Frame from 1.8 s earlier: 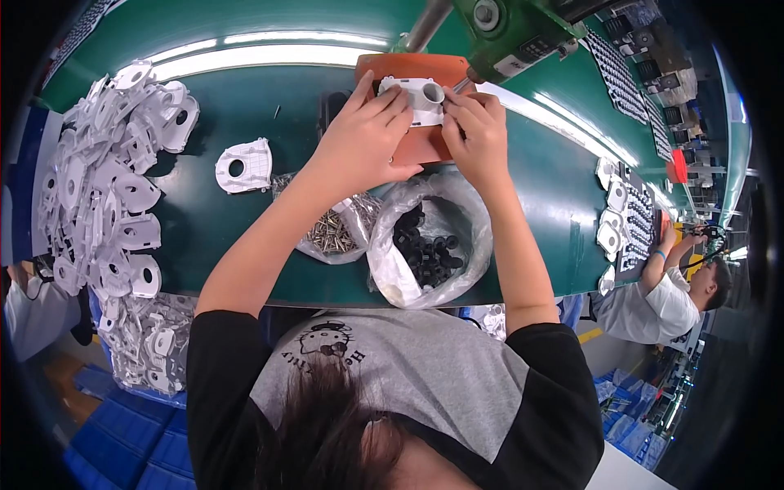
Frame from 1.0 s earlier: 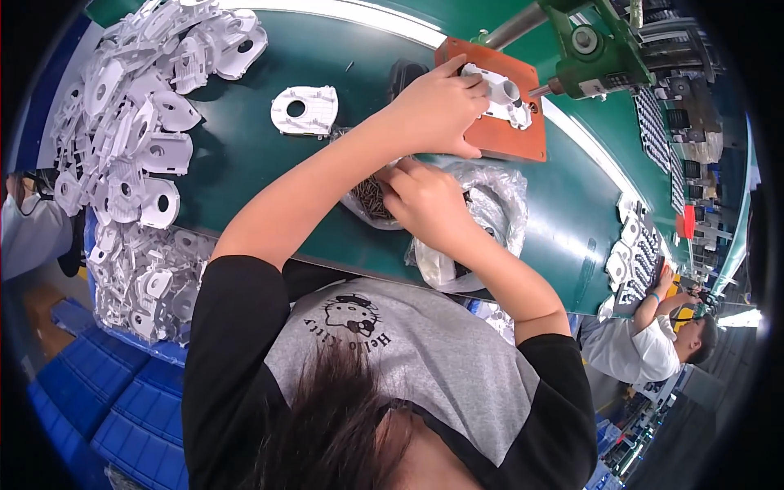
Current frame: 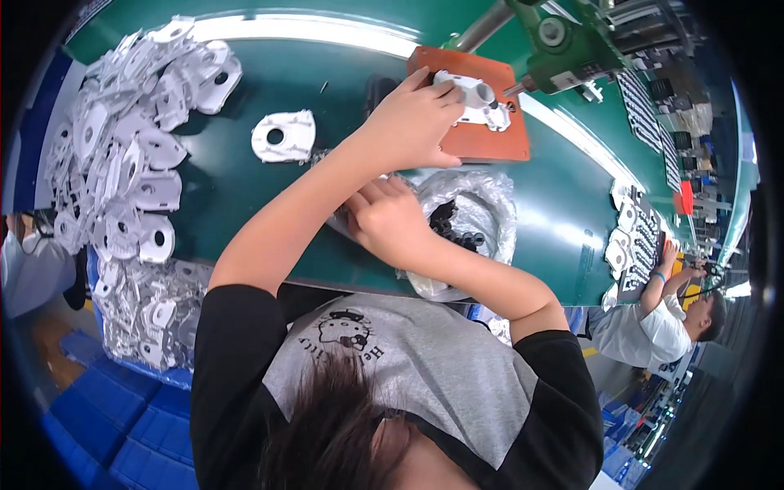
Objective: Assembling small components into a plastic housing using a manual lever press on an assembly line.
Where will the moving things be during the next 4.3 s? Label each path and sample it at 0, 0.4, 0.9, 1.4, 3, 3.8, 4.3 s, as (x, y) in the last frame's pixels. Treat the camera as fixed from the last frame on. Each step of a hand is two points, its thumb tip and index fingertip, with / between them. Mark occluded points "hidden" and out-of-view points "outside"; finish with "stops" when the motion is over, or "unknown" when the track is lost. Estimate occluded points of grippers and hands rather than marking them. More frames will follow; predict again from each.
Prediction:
right hand: (357, 214)/(354, 198) (360, 217)/(347, 195) (375, 217)/(361, 199) (450, 202)/(447, 194) (486, 212)/(489, 207) (488, 214)/(493, 209) (521, 110)/(517, 102)

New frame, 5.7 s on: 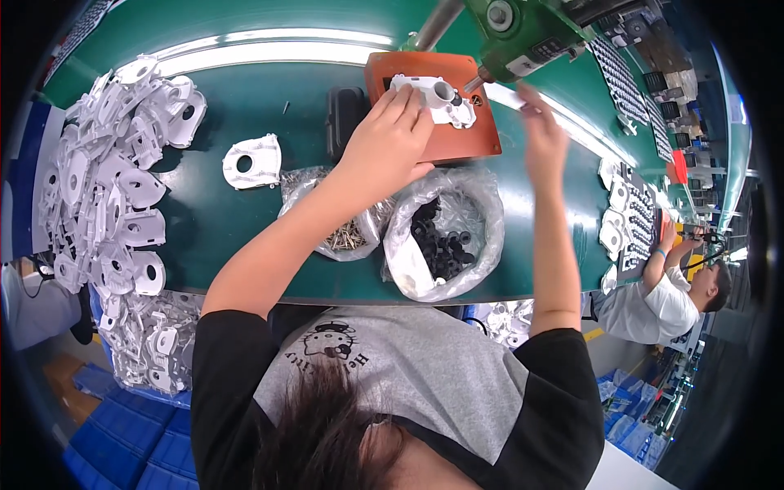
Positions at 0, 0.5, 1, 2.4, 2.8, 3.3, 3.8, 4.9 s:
white plastic housing: (435, 100) (422, 103) (423, 86) (498, 131) (388, 20) (541, 74) stops
white plastic housing: (609, 279) (609, 279) (609, 279) (604, 266) (603, 266) (600, 255) (557, 208) (403, 208)
white plastic cover plate with hole: (185, 119) (185, 119) (185, 119) (185, 119) (185, 119) (175, 110) (317, 172) (418, 239)
metal press lever with red grip: hidden hidden (634, 70) outside hidden hidden hidden hidden
left hand: (422, 162)/(424, 109) (418, 166)/(420, 115) (409, 153)/(406, 100) (389, 84)/(391, 71) (341, 29)/(327, 1) (199, 116)/(186, 103) (273, 157)/(286, 148) (400, 206)/(390, 187)

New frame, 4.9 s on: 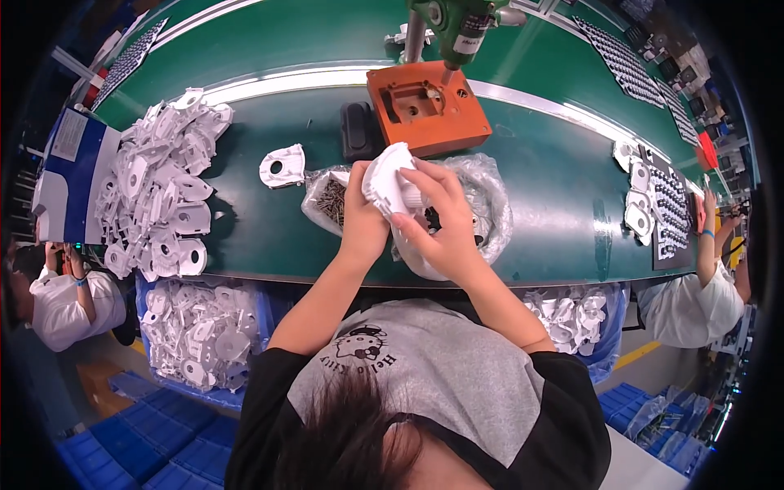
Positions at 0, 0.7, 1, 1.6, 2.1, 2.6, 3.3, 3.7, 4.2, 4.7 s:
white plastic housing: (402, 187) (408, 207) (447, 194) (430, 95) stops
white plastic cover plate with hole: (382, 179) (392, 195) (441, 198) hidden hidden hidden hidden hidden hidden hidden
small black plastic bushing: hidden hidden hidden hidden (484, 170) (447, 93) hidden hidden hidden hidden
left hand: (396, 184)/(387, 169) (396, 194)/(388, 167) (428, 202)/(439, 160) (413, 107)/(412, 102) (413, 120)/(418, 110) (432, 139)/(427, 114) (403, 114)/(417, 109) (407, 113)/(421, 108) (405, 112)/(419, 105) (420, 126)/(418, 108)
right hand: (396, 218)/(405, 172) (411, 223)/(420, 171) (457, 190)/(454, 144) (477, 219)/(478, 211) (489, 174)/(487, 165) (450, 95)/(451, 88) (437, 141)/(432, 127) (371, 211)/(364, 199) (366, 210)/(364, 203) (434, 145)/(436, 141)

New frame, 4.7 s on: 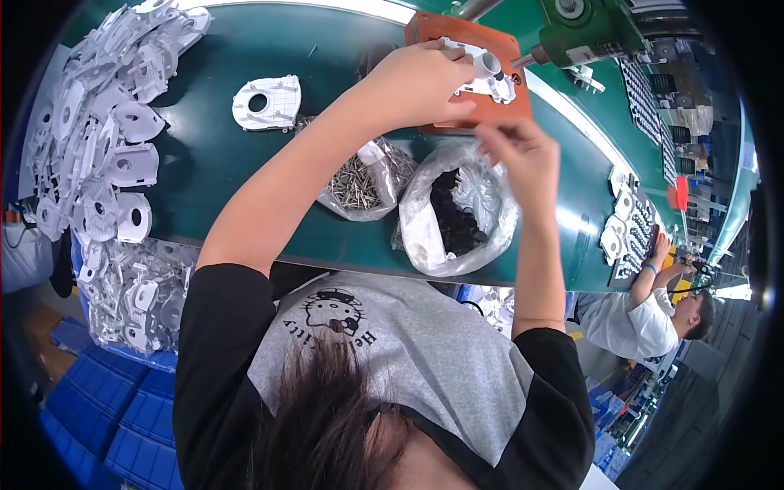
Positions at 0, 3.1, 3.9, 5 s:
white plastic housing: (481, 73) (494, 80) outside outside
white plastic housing: (611, 244) (611, 244) (611, 238) (568, 212)
white plastic cover plate with hole: (191, 24) (191, 24) (191, 24) (390, 78)
left hand: (463, 100)/(465, 77) (464, 85)/(459, 44) outside (373, 127)/(350, 53)

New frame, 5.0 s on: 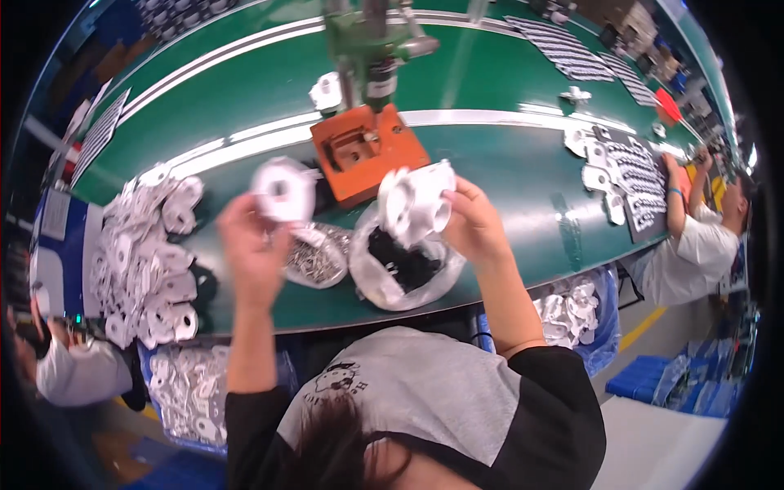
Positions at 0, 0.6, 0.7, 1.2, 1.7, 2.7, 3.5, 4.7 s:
white plastic housing: (416, 202) (361, 204) (356, 202) (345, 190) (351, 148) (329, 149) (319, 154) (327, 144)
white plastic cover plate with hole: (283, 191) (344, 208) (342, 205) hidden hidden hidden hidden hidden
small black plastic bushing: hidden hidden hidden hidden (407, 249) (373, 135) hidden (369, 137)
left hand: (282, 224)/(245, 193) (376, 247)/(330, 220) (378, 243)/(330, 210) (332, 171)/(338, 156) (351, 123)/(356, 121) (367, 195)/(353, 158) (354, 186)/(354, 161) (339, 174)/(352, 156)
right hand: (445, 189)/(427, 175) (391, 206)/(366, 198) (386, 211)/(365, 203) (377, 237)/(385, 198) (410, 256)/(411, 247) (377, 131)/(380, 128) (377, 126)/(379, 108) (311, 257)/(312, 251)

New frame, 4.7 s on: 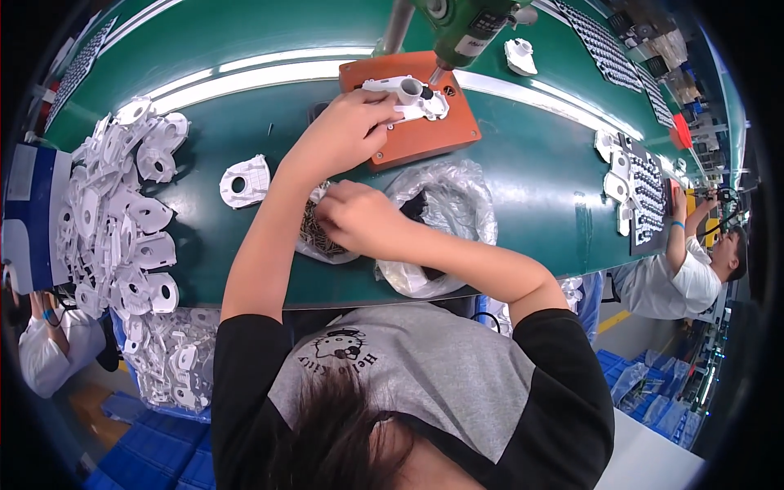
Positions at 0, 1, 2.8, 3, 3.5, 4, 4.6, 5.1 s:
white plastic housing: (408, 99) (394, 97) (421, 88) (449, 97) (558, 146) (338, 12) outside outside
white plastic housing: (615, 186) (615, 186) (615, 186) (615, 186) (615, 186) (615, 186) (623, 180) (434, 196)
white plastic cover plate with hole: (156, 163) (156, 163) (156, 163) (156, 163) (156, 163) (156, 163) (150, 164) (173, 156)
metal press lever with red grip: hidden hidden (600, 82) (560, 103) (584, 14) (584, 14) (584, 14) hidden
left hand: (381, 128)/(399, 110) (405, 152)/(399, 117) (405, 156)/(399, 113) (404, 154)/(396, 110) (387, 100)/(392, 70) (323, 24)/(309, 11) (164, 170)/(145, 152) (164, 160)/(157, 149)
right hand: (330, 222)/(331, 215) (434, 89)/(432, 78) (690, 202)/(676, 218) (614, 229)/(591, 232) (667, 28)/outside (576, 135)/(594, 132) (617, 177)/(620, 179) (462, 163)/(440, 148)

